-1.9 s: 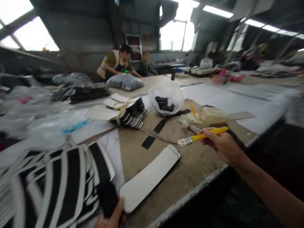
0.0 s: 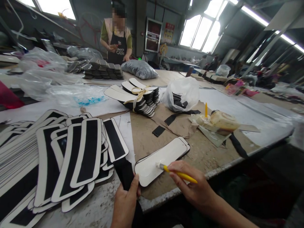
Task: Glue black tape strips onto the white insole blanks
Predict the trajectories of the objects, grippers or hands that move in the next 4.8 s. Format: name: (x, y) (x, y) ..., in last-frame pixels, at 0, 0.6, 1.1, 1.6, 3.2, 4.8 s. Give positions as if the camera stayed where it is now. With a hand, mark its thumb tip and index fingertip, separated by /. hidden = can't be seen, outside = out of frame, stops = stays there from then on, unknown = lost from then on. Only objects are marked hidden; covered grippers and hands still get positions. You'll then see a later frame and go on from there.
yellow-handled glue brush: (178, 173) (153, 182) (172, 189) (193, 153) (176, 148) (196, 137)
bunch of black tape strips: (125, 174) (125, 192) (140, 192) (111, 196) (121, 170) hidden
white insole blank: (161, 161) (161, 161) (161, 161) (161, 161) (158, 161) (159, 169)
black tape strip: hidden hidden (156, 177) (188, 163) (157, 163) (155, 167)
left hand: (138, 174)/(138, 181) (140, 193)/(148, 206) (158, 195)/(163, 207) (134, 191)/(133, 194) (138, 172)/(132, 182) unknown
right hand: (176, 170)/(170, 166) (137, 190)/(141, 191) (160, 177)/(164, 184) (178, 157)/(182, 161) (170, 150)/(174, 150) (186, 138)/(189, 141)

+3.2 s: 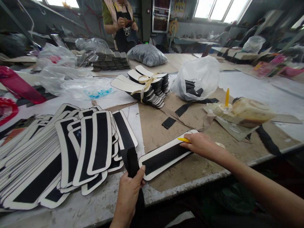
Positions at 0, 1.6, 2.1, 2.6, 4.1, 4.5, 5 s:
yellow-handled glue brush: (189, 141) (215, 131) (231, 143) (238, 156) (220, 167) (211, 165) (200, 145)
bunch of black tape strips: (131, 161) hidden hidden hidden (129, 171) (121, 170) (57, 180)
white insole blank: (168, 155) (170, 164) (178, 169) (183, 169) (177, 170) (173, 165) (104, 141)
black tape strip: (167, 156) (164, 161) (172, 166) (180, 167) (176, 169) (172, 165) (105, 141)
right hand: (182, 143)/(186, 143) (202, 131)/(205, 135) (214, 147)/(214, 148) (221, 143)/(216, 149) (209, 147)/(208, 153) (203, 145)/(201, 150) (193, 124)/(188, 134)

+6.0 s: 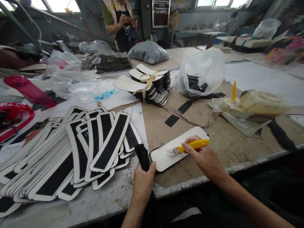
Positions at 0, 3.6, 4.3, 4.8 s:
yellow-handled glue brush: (188, 147) (203, 175) (167, 151) (162, 150)
bunch of black tape strips: (143, 157) (173, 181) (140, 158) (140, 157)
black tape strip: hidden (193, 158) (177, 160) (175, 156)
left hand: (156, 160)/(152, 159) (187, 191)/(189, 199) (154, 162)/(149, 162) (153, 159)/(149, 161)
right hand: (183, 144)/(184, 146) (189, 163)/(191, 173) (165, 161)/(171, 161) (162, 159)/(166, 156)

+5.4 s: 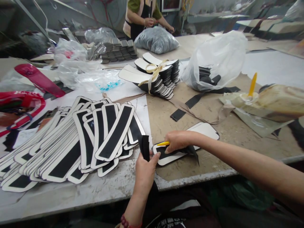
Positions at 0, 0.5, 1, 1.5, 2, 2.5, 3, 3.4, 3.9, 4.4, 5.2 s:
yellow-handled glue brush: (167, 144) (166, 144) (208, 132) (200, 130) (210, 124) (221, 130) (256, 146) (254, 144) (248, 136) (227, 144) (227, 136)
bunch of black tape strips: (144, 148) (145, 147) (146, 147) (147, 149) (148, 150) (148, 150) (129, 159) (131, 155) (118, 147) (126, 149) (126, 150)
white insole blank: (186, 142) (186, 142) (181, 146) (177, 148) (180, 145) (182, 146) (188, 148) (188, 146) (185, 136) (177, 146) (177, 145)
black tape strip: (181, 150) (180, 150) (181, 147) (177, 147) (180, 145) (183, 146) (189, 149) (188, 147) (186, 136) (177, 146) (178, 146)
left hand: (159, 152)/(153, 154) (160, 151)/(154, 153) (159, 152)/(153, 154) (159, 154)/(154, 152) (159, 153)/(153, 152) (159, 156)/(154, 152) (145, 158)/(137, 157) (145, 157)/(139, 152) (137, 150)/(132, 148) (141, 149)/(133, 143) (142, 151)/(136, 144)
right hand: (168, 153)/(170, 149) (166, 155)/(169, 149) (201, 138)/(205, 139) (193, 134)/(198, 132) (202, 126)/(205, 123) (210, 129)/(211, 126) (229, 137)/(226, 139) (229, 135)/(224, 135) (226, 126)/(220, 126) (212, 141)/(210, 139) (210, 137)/(215, 142)

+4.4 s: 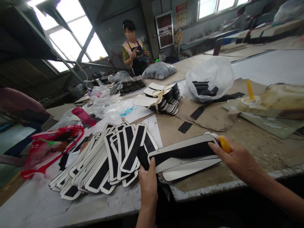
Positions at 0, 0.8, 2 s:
yellow-handled glue brush: (226, 146) (224, 139) (225, 142)
bunch of black tape strips: (143, 158) (144, 159) (149, 163)
white insole blank: (183, 153) (184, 152) (186, 159)
black tape strip: (183, 153) (184, 152) (186, 159)
left hand: (154, 157)/(148, 154) (156, 159)/(151, 154) (161, 166)/(159, 164)
right hand: (210, 144)/(212, 144) (209, 141)/(217, 146) (211, 143)/(219, 150)

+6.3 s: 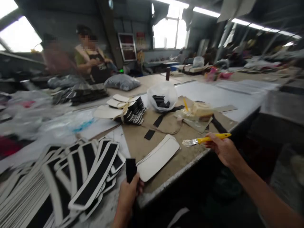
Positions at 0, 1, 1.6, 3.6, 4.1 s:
yellow-handled glue brush: (206, 139) (170, 150) (176, 147) (186, 143) (144, 162)
bunch of black tape strips: (131, 170) (130, 175) (130, 176) (129, 179) (127, 174)
black tape strip: hidden hidden hidden (180, 150) (149, 170)
left hand: (139, 173)/(141, 180) (138, 175)/(139, 186) (139, 175)/(141, 187) (138, 174)/(136, 177) (134, 172)/(134, 172)
right hand: (207, 133)/(205, 136) (167, 148)/(169, 148) (174, 148)/(171, 146) (176, 146)/(178, 149) (143, 167)/(145, 169)

